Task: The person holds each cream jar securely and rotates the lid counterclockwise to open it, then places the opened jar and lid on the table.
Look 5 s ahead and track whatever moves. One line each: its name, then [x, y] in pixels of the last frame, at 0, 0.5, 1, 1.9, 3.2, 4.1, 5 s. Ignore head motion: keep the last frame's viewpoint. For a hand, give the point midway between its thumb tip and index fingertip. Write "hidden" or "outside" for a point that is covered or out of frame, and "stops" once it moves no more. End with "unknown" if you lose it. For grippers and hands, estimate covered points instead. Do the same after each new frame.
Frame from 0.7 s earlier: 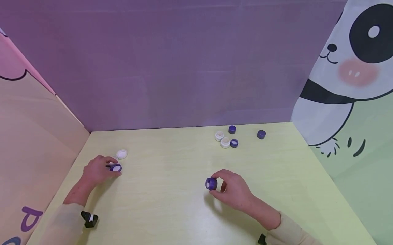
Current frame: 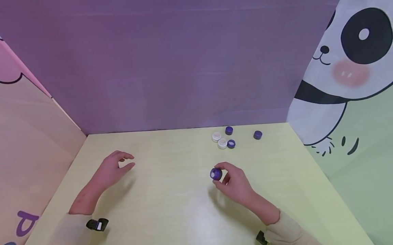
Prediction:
small purple cream jar: [216, 174] [222, 165] [227, 157] [228, 149] stops
left hand: [131, 160] [152, 165] [161, 172] [166, 175] [166, 179] [167, 182] [169, 182]
right hand: [209, 174] [215, 166] [220, 156] [223, 149] [224, 149] [253, 135] [251, 138]

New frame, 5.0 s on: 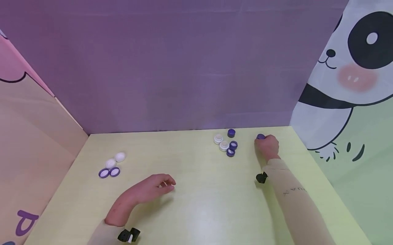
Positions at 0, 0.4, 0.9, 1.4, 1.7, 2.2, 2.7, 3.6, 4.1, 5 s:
small purple cream jar: [260, 139] [261, 139] [253, 141] [235, 152] [225, 162] [210, 176] [204, 181] [201, 186] [200, 188] [200, 190]
purple jar lid with white liner: [260, 136] [261, 136] [253, 138] [235, 148] [224, 158] [207, 173] [199, 179] [196, 186] [194, 187] [195, 189]
left hand: [170, 184] [172, 180] [180, 172] [190, 170] [191, 170] [197, 175] [196, 180] [192, 186] [190, 189] [191, 190]
right hand: [253, 141] [254, 139] [246, 140] [228, 151] [217, 160] [203, 175] [196, 180] [192, 187] [190, 189] [192, 190]

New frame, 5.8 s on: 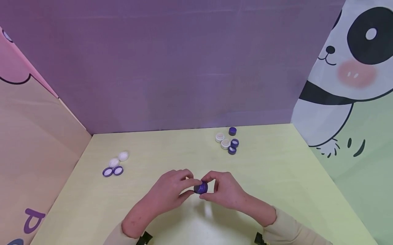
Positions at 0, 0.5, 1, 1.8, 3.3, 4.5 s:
purple jar lid with white liner: [197, 188] [196, 187] [196, 188] [195, 190] [185, 188] [132, 178]
left hand: [192, 187] [191, 187] [190, 186] [190, 190] [183, 189] [133, 178]

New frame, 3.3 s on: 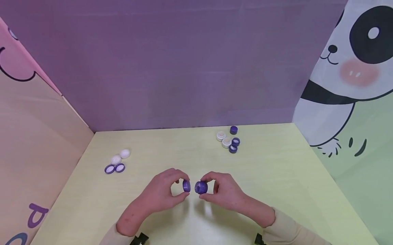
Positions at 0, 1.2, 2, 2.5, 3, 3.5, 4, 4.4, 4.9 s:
purple jar lid with white liner: [186, 186] [134, 175] [95, 166] [100, 162] [103, 164] [108, 163] [107, 163] [102, 164] [107, 164]
left hand: [184, 187] [135, 175] [97, 167] [102, 163] [104, 165] stops

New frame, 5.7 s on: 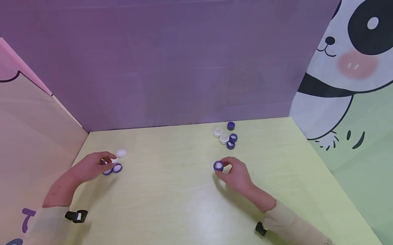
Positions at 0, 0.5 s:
small purple cream jar: [219, 166] [224, 155]
left hand: [114, 162] [131, 161]
right hand: [212, 167] [217, 155]

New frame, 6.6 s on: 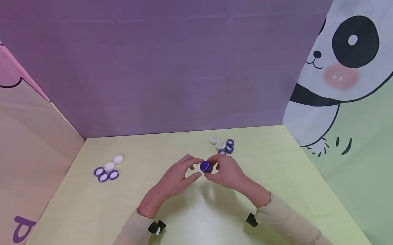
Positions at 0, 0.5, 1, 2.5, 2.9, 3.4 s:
small purple cream jar with lid: [206, 167] [203, 174] [199, 177] [196, 183] [197, 184] [195, 187]
left hand: [197, 167] [196, 174] [193, 176] [188, 182] [188, 182] [185, 188]
right hand: [200, 169] [197, 175] [194, 179] [191, 184] [192, 185] [191, 190]

